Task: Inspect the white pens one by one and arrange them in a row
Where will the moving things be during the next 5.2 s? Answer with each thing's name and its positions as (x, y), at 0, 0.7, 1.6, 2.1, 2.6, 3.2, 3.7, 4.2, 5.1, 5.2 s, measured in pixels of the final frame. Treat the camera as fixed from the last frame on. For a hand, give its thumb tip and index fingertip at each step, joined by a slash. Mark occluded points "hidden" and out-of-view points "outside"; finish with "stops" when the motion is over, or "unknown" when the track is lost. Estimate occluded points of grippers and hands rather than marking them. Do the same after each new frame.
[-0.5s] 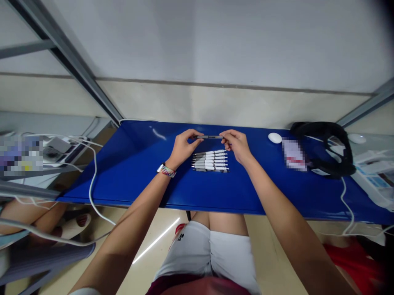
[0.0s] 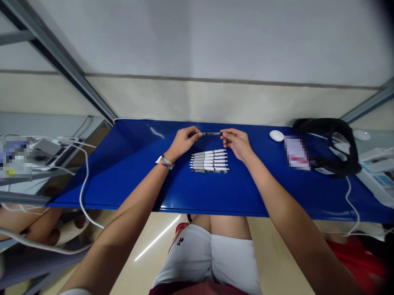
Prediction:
grey gel pen: (209, 134) (206, 137) (204, 135) (194, 133) (194, 131) (194, 132) (197, 133) (205, 136) stops
clear pen cap: (217, 134) (215, 136) (217, 135) (223, 132) (224, 133) (225, 133) (222, 132) (215, 137) stops
left hand: (202, 134)/(201, 137) (200, 137)/(198, 138) (198, 137)/(195, 136) (194, 132)/(193, 134) (193, 133)/(192, 130) (193, 133)/(192, 130) (197, 133)/(195, 134) (202, 138)/(197, 138) (203, 142)/(203, 134) (204, 141)/(203, 138)
right hand: (222, 134)/(221, 132) (221, 137)/(220, 135) (224, 136)/(223, 134) (231, 133)/(230, 132) (233, 133)/(232, 131) (234, 133)/(233, 131) (229, 133)/(228, 131) (221, 137)/(219, 136) stops

